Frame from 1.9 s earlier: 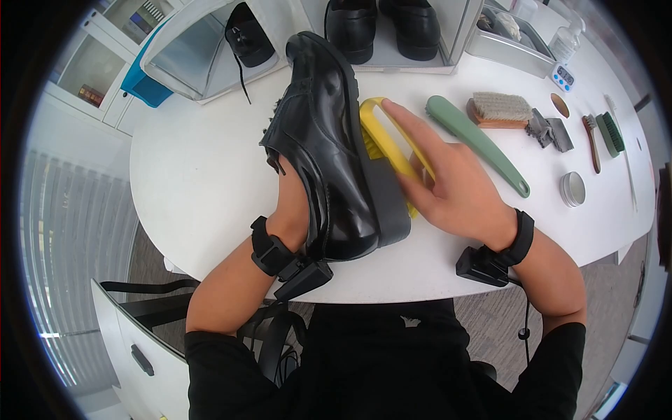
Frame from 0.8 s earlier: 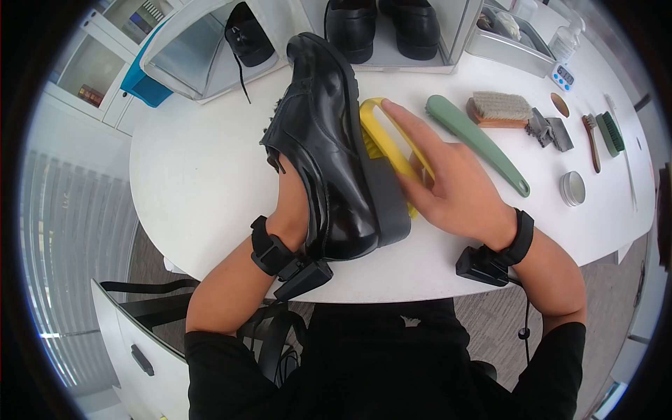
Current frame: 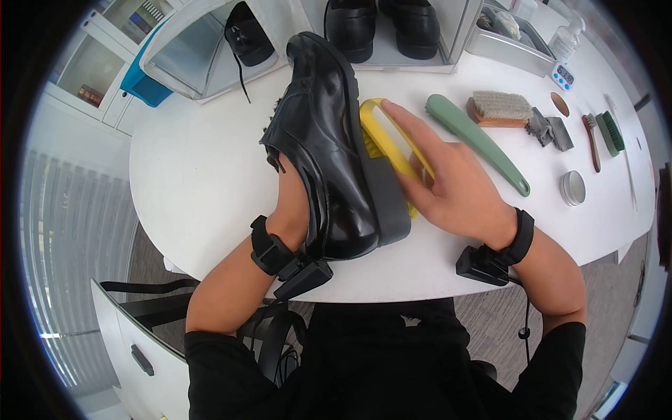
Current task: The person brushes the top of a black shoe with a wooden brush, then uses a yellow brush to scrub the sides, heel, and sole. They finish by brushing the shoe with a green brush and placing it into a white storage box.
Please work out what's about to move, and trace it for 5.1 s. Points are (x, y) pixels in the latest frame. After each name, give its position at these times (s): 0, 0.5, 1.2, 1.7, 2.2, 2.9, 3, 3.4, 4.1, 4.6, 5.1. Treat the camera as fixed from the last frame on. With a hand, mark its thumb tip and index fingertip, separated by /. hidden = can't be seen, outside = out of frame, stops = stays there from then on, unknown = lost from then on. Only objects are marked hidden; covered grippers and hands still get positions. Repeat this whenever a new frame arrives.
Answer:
black leather lace-up shoe: (332, 151) (332, 151) (332, 151) (331, 141) (334, 157) (349, 150) (328, 150) (365, 153) (384, 145) (369, 158) (328, 148)
yellow scrub brush: (391, 145) (390, 146) (391, 148) (398, 146) (389, 135) (425, 90) (390, 132) (442, 72) (492, 45) (449, 70) (394, 132)
right hand: (401, 178)/(391, 104) (400, 179)/(391, 105) (402, 180)/(391, 106) (410, 167)/(403, 90) (417, 191)/(400, 97) (438, 148)/(446, 45) (422, 188)/(408, 88) (451, 126)/(465, 31) (491, 85)/(528, 14) (464, 117)/(481, 28) (420, 184)/(411, 78)

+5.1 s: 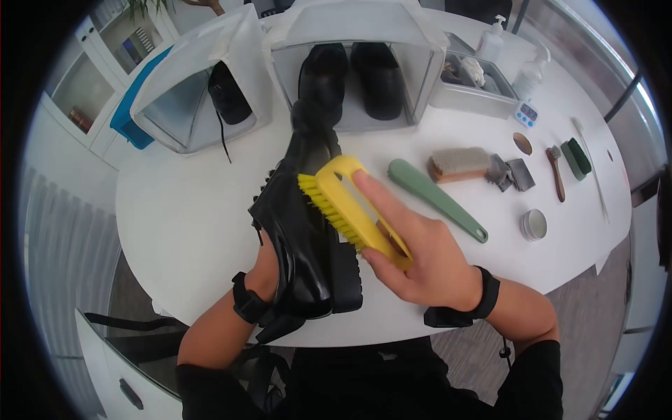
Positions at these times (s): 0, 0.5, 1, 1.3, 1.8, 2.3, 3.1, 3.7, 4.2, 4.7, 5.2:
black leather lace-up shoe: (299, 213) (296, 204) (300, 202) (311, 213) stops
yellow scrub brush: (352, 212) (361, 228) (347, 227) (359, 212) (376, 217) (391, 246) (370, 239) (386, 264) (389, 268) stops
left hand: (280, 192)/(323, 193) (280, 195)/(323, 195) (298, 195)/(334, 199) (301, 200)/(335, 198) (313, 213)/(330, 201) (317, 206)/(326, 184) (310, 202)/(331, 191) (305, 209)/(328, 204) (303, 209)/(324, 210) unknown
right hand: (376, 251)/(365, 168) (400, 261)/(359, 188) (392, 263)/(352, 184) (399, 255)/(363, 174) (414, 261)/(371, 183) (430, 264)/(381, 191) (412, 278)/(372, 186) (430, 290)/(376, 212) (432, 294)/(377, 221) (433, 296)/(378, 226) (420, 307)/(378, 231)

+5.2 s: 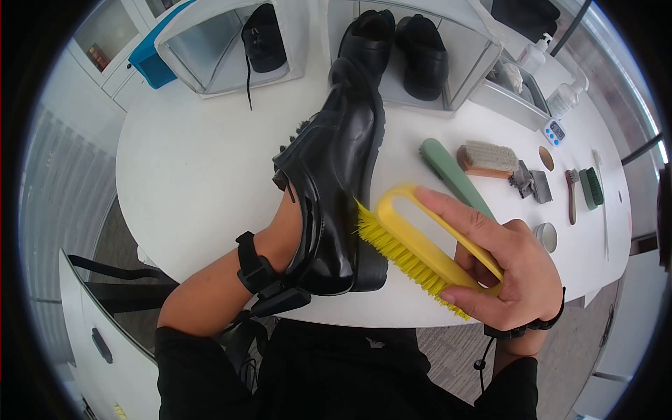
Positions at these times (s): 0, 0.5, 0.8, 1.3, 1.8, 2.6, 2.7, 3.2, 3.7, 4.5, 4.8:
yellow scrub brush: (427, 247) (427, 248) (427, 250) (429, 251) (430, 258) (432, 262) (432, 262) (432, 264) (431, 264) (428, 258) (429, 257)
right hand: (446, 293)/(422, 200) (450, 289)/(421, 205) (451, 289)/(421, 207) (454, 289)/(423, 207) (460, 292)/(424, 209) (462, 297)/(424, 215) (462, 297)/(424, 214) (461, 299)/(423, 219) (461, 299)/(424, 219) (462, 292)/(425, 208) (459, 291)/(424, 207)

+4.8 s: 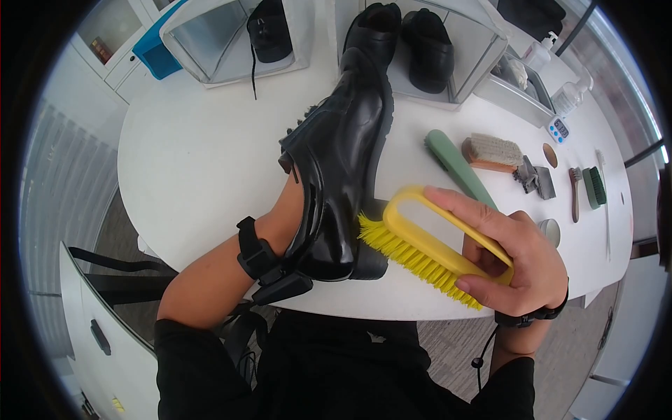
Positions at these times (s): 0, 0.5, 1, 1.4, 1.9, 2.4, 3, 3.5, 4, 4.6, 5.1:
black leather lace-up shoe: (341, 164) (341, 163) (341, 164) (338, 165) (333, 165) (345, 169) (341, 174) (352, 171) (357, 175) (355, 173) (360, 176)
yellow scrub brush: (435, 246) (435, 245) (429, 224) (421, 198) (409, 175) (435, 143) (407, 157) (439, 133) (439, 136) (424, 141) (451, 136)
left hand: (338, 159)/(345, 155) (340, 161)/(347, 156) (344, 159)/(351, 151) (356, 153)/(362, 133) (323, 150)/(351, 155) (345, 161)/(362, 158) (346, 171)/(361, 161) (342, 163)/(364, 164) (353, 173)/(369, 166) (351, 169)/(369, 167) (355, 179)/(370, 172)
right hand: (465, 282)/(431, 195) (464, 279)/(432, 194) (458, 262)/(429, 173) (446, 233)/(427, 149) (430, 217)/(432, 130) (443, 189)/(458, 108) (431, 190)/(446, 110) (443, 173)/(462, 103) (444, 174)/(470, 106) (436, 178)/(456, 103) (450, 172)/(479, 104)

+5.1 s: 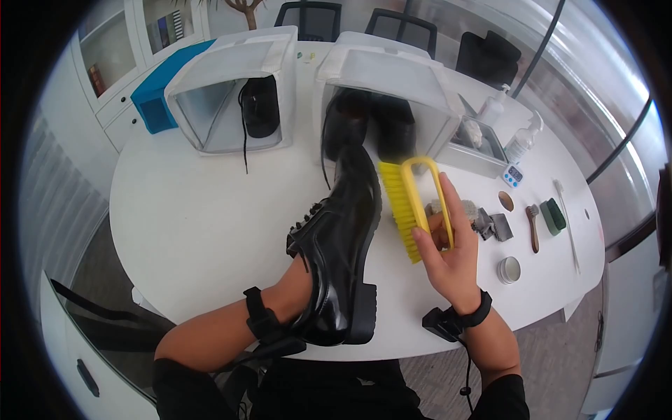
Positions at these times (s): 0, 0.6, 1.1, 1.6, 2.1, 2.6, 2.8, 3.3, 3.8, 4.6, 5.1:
yellow scrub brush: (414, 207) (394, 211) (420, 203) (417, 203) (409, 206) (407, 205) (415, 204) (420, 197) (407, 201) (405, 205) (406, 207)
left hand: (337, 247)/(348, 240) (335, 239)/(348, 235) (336, 243)/(348, 239) (337, 247)/(346, 239) (337, 245)/(348, 236) (340, 247)/(349, 236) (337, 248)/(346, 237) (332, 243)/(348, 237) (339, 253)/(348, 237) (337, 252)/(346, 240) (342, 269)/(351, 248)
right hand: (414, 236)/(436, 179) (408, 236)/(424, 177) (422, 225)/(440, 170) (421, 226)/(438, 172) (415, 231)/(432, 175) (414, 228)/(436, 171) (418, 223)/(436, 171) (419, 220)/(440, 168) (409, 225)/(434, 170) stops

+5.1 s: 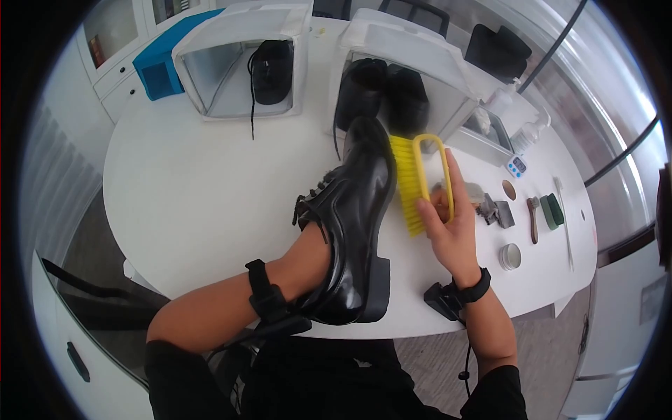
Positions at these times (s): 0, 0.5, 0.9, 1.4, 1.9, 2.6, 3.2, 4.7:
left hand: (350, 242)/(359, 221) (353, 240)/(361, 219) (352, 234)/(361, 216) (354, 231)/(363, 213) (353, 238)/(359, 213) (353, 225)/(361, 214) (352, 232)/(357, 215) (351, 233)/(356, 217)

